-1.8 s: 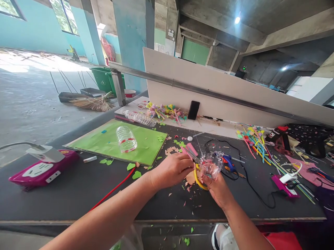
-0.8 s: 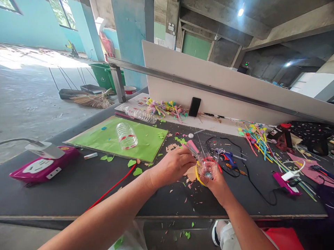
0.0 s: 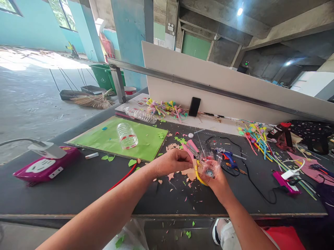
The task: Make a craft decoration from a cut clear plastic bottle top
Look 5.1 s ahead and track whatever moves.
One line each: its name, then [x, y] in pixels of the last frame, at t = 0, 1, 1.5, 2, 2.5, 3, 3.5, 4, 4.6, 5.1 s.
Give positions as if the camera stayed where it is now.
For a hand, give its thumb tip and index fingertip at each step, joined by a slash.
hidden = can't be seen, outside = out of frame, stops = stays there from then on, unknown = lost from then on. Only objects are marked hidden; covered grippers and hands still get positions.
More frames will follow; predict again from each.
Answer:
cut clear plastic bottle top: [208, 167] [207, 170] [206, 171] [209, 170] [208, 170] [214, 165] [208, 158] [206, 152] [204, 156] [204, 158]
left hand: [193, 167]/[191, 169] [188, 174]/[188, 171] [195, 166]/[191, 169] [194, 165]/[190, 167] [191, 165]/[189, 168] [197, 166]/[196, 168] [194, 157]/[192, 159] [194, 157]/[191, 160] [191, 155]/[191, 159] [189, 150]/[189, 154]
right hand: [201, 174]/[206, 164] [199, 180]/[204, 168] [199, 181]/[202, 170] [202, 178]/[205, 168] [205, 183]/[204, 166] [224, 170]/[205, 168] [213, 162]/[202, 157] [211, 157]/[203, 154] [206, 159]/[200, 157] [208, 161]/[200, 159]

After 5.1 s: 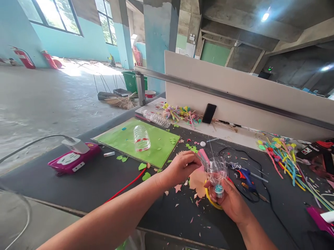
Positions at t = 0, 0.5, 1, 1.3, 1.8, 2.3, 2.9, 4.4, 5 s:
cut clear plastic bottle top: [217, 175] [214, 177] [223, 172] [224, 172] [215, 177] [215, 175] [222, 172] [226, 176] [223, 179]
left hand: [201, 163]/[201, 168] [201, 163]/[200, 167] [200, 167]/[201, 171] [204, 180]/[204, 179] [215, 190]/[219, 179] [212, 184]/[220, 176] [208, 182]/[210, 168] [209, 179]/[204, 179] [207, 176]/[203, 177]
right hand: [221, 179]/[212, 175] [219, 182]/[209, 176] [226, 179]/[219, 171] [225, 179]/[219, 170] [209, 186]/[217, 169] [222, 185]/[216, 167] [231, 180]/[221, 168] [234, 187]/[224, 170] [233, 187]/[217, 174]

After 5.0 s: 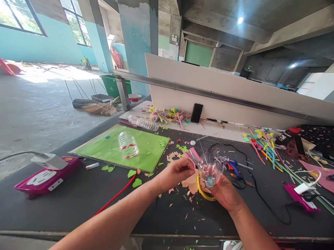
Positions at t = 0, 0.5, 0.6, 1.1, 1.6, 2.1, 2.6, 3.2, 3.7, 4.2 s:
cut clear plastic bottle top: [211, 172] [210, 169] [210, 168] [207, 170] [204, 171] [203, 173] [206, 173] [214, 172] [215, 174] [214, 183]
left hand: [195, 172]/[192, 174] [194, 168]/[190, 170] [194, 167]/[189, 168] [196, 174]/[197, 160] [195, 174]/[198, 157] [198, 174]/[199, 162] [197, 173]/[201, 161] [195, 174]/[198, 175] [197, 173]/[198, 178] [205, 173]/[205, 177]
right hand: [219, 178]/[206, 168] [217, 173]/[208, 167] [216, 172]/[207, 167] [214, 173]/[207, 167] [210, 177]/[202, 166] [208, 179]/[205, 166] [205, 179]/[209, 163] [210, 181]/[218, 163] [217, 182]/[216, 167] [217, 186]/[211, 171]

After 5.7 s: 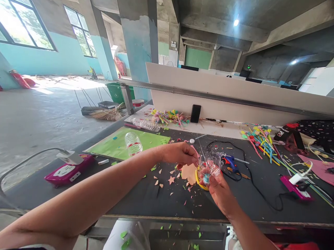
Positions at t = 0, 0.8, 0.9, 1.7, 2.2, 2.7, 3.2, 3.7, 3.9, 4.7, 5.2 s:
cut clear plastic bottle top: [208, 171] [209, 172] [209, 172] [208, 171] [206, 168] [202, 169] [200, 169] [201, 167] [200, 167] [201, 171] [198, 168]
left hand: [198, 163]/[197, 167] [194, 161]/[194, 167] [193, 164]/[194, 167] [199, 167]/[199, 170] [203, 177]/[196, 170] [198, 177]/[202, 171] [201, 175]/[199, 164] [200, 175]/[199, 168] [201, 176]/[198, 169] [196, 174]/[201, 165] [197, 171]/[201, 166]
right hand: [211, 176]/[208, 163] [212, 178]/[207, 164] [211, 179]/[207, 164] [212, 174]/[206, 161] [209, 172]/[209, 160] [206, 177]/[204, 161] [200, 179]/[209, 157] [198, 175]/[206, 157] [202, 176]/[204, 157] [205, 175]/[197, 162] [205, 174]/[204, 157]

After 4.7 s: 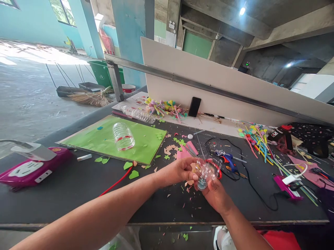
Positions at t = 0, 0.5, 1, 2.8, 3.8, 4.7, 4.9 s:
left hand: [200, 179]/[204, 166] [201, 174]/[203, 167] [202, 177]/[204, 161] [193, 166]/[191, 169] [192, 172]/[188, 171] [194, 166]/[198, 166] [195, 172]/[200, 167]
right hand: [210, 179]/[199, 162] [210, 178]/[206, 157] [209, 175]/[210, 157] [205, 186]/[209, 162] [209, 189]/[204, 163] [214, 171]/[204, 163] [217, 170]/[206, 163]

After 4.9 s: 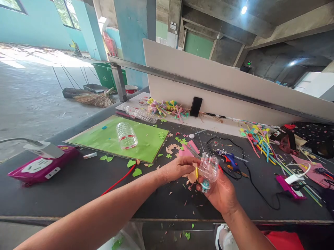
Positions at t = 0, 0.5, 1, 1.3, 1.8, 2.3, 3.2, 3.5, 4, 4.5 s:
cut clear plastic bottle top: [208, 172] [207, 175] [205, 169] [206, 169] [204, 167] [206, 167] [207, 163] [206, 165] [210, 164] [206, 168]
left hand: [197, 170]/[202, 165] [201, 173]/[204, 176] [201, 168]/[199, 168] [201, 168]/[202, 168] [201, 168]/[201, 168] [201, 171]/[202, 168] [197, 167]/[196, 160] [202, 173]/[199, 166] [196, 170]/[195, 173] [192, 160]/[193, 163]
right hand: [218, 168]/[208, 162] [217, 170]/[203, 163] [214, 165]/[207, 158] [214, 164]/[208, 157] [213, 168]/[208, 157] [215, 168]/[210, 156] [210, 170]/[210, 157] [203, 175]/[212, 157] [208, 170]/[213, 157] [203, 174]/[209, 158]

